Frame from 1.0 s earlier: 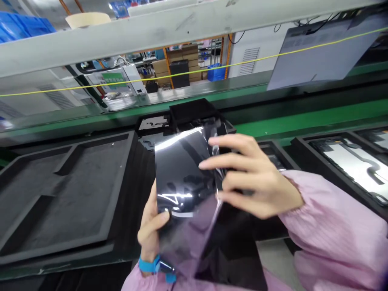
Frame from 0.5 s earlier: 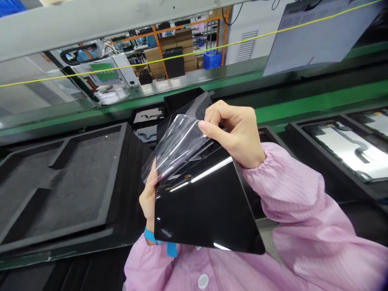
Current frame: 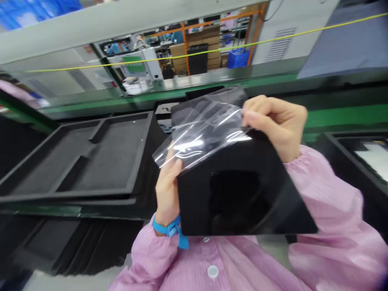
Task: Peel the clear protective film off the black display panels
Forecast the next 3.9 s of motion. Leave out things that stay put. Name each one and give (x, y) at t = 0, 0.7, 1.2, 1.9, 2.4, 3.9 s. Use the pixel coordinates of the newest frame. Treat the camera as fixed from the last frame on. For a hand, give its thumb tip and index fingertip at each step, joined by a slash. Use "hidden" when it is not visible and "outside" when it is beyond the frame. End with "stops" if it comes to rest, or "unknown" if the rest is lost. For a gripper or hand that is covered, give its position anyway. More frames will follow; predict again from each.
black display panel: (236, 178) (203, 159) (76, 136) (108, 157) (115, 160) (113, 160)
clear protective film: (203, 131) (171, 131) (78, 129) (112, 153) (117, 161) (116, 160)
right hand: (246, 114)/(256, 130) (209, 103)/(203, 111) (201, 124)/(202, 122) (203, 110)/(203, 107) (209, 122)/(211, 121) (207, 122)/(209, 121)

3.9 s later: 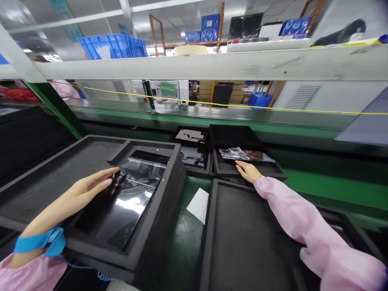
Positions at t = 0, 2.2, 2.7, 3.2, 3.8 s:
black display panel: (124, 196) (119, 205) stops
clear protective film: (127, 196) (112, 215) stops
right hand: (231, 166)/(232, 164) outside unknown

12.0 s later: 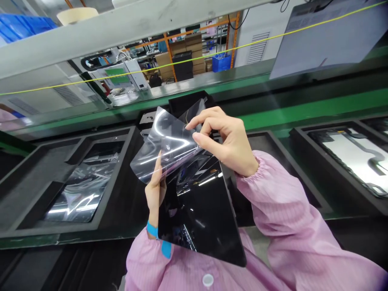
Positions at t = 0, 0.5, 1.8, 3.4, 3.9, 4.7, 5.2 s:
black display panel: (197, 198) (208, 187) (217, 176) (17, 181) (88, 175) (84, 179) (84, 179)
clear protective film: (170, 145) (170, 130) (205, 113) hidden hidden hidden hidden
empty black foam tray: (255, 166) (255, 166) hidden hidden hidden (198, 120) (197, 116)
left hand: (162, 167)/(161, 152) (149, 160)/(159, 149) (165, 202)/(151, 142) (72, 178)/(82, 139) (105, 164)/(106, 149) (129, 206)/(134, 185) (179, 138)/(175, 133)
right hand: (196, 135)/(209, 147) (199, 123)/(208, 134) (230, 98)/(230, 118) unknown

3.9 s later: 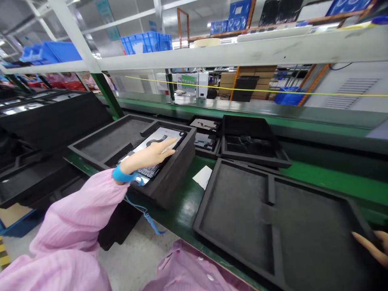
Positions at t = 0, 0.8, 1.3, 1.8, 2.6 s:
left hand: (171, 149)/(173, 138) (180, 194)/(190, 180) (225, 154)/(222, 148) (225, 156)/(222, 150) (219, 193)/(219, 188)

